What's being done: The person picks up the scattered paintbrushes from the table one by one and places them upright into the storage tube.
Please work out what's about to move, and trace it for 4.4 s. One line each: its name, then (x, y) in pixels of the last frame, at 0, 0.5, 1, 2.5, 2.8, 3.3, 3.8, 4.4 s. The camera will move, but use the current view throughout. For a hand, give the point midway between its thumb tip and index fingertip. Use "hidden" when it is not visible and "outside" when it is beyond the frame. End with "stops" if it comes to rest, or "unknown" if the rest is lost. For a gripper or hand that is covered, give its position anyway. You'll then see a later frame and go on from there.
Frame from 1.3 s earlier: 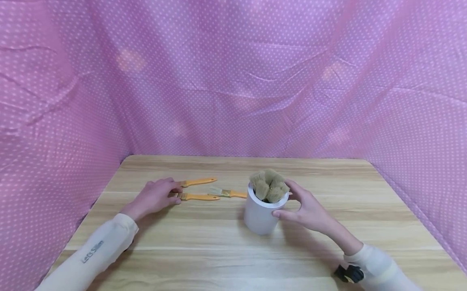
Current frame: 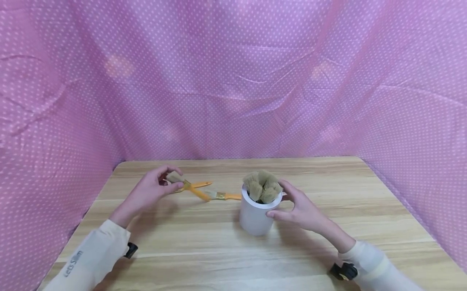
orange-handled paintbrush: (189, 187) (192, 180) (212, 170) (256, 189) (257, 190) (258, 193) hidden hidden
left hand: (180, 180) (184, 171) (199, 162) (253, 187) (254, 190) (246, 179) (220, 179) (212, 192)

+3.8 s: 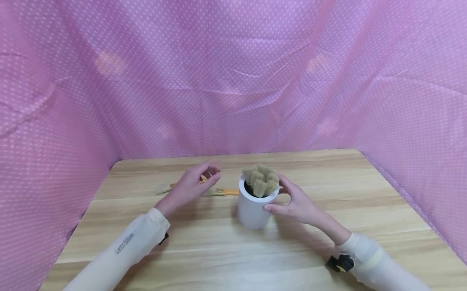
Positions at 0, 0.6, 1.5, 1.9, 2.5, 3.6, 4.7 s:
orange-handled paintbrush: (228, 192) (227, 191) (215, 186) (210, 176) (207, 167) (237, 168) (253, 187)
left hand: (217, 175) (210, 188) (197, 184) (199, 171) (195, 158) (223, 154) (247, 180)

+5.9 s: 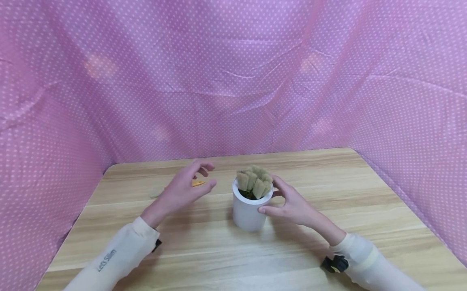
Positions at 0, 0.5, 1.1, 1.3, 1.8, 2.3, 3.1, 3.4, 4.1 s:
orange-handled paintbrush: (179, 188) (179, 188) (180, 190) (184, 187) (185, 174) (186, 178) (210, 189) (216, 180) (246, 189)
left hand: (212, 174) (172, 182) (165, 193) (167, 189) (169, 169) (176, 165) (200, 166) (203, 158) (240, 175)

